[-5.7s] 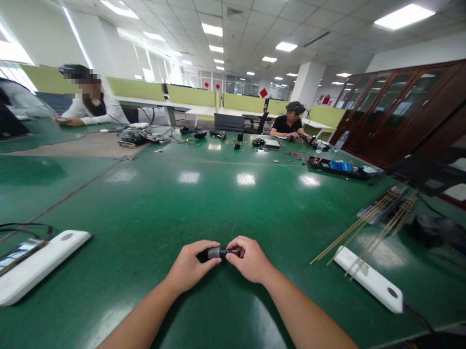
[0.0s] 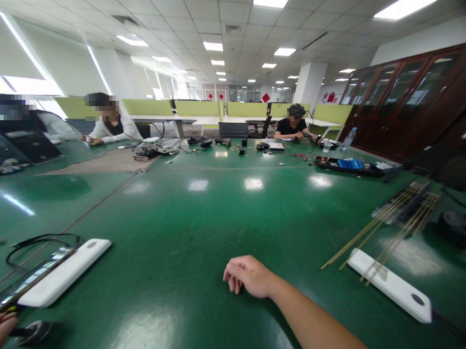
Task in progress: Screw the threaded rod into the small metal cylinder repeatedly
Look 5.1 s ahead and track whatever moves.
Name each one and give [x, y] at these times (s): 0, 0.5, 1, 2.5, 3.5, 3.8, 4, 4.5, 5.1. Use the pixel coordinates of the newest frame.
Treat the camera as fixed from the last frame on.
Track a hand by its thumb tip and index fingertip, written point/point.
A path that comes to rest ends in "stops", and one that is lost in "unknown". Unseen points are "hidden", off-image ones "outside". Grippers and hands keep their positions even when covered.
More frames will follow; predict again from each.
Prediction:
small metal cylinder with threaded rod: [34, 333] [106, 286] [147, 260] [227, 248] stops
right hand: [228, 265]/[226, 282] [226, 270]/[225, 283] [227, 266]/[226, 278] [235, 256]/[234, 245] [236, 250]/[234, 249] stops

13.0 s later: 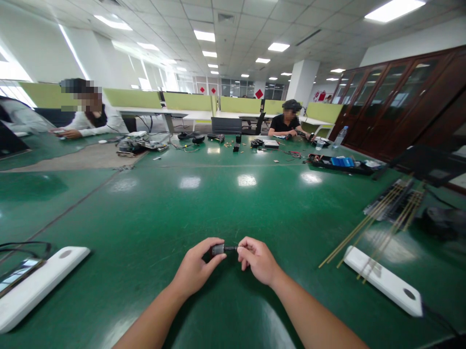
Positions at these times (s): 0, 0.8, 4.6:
right hand: [239, 249]/[239, 254] [241, 247]/[241, 253] [221, 305]/[209, 290]

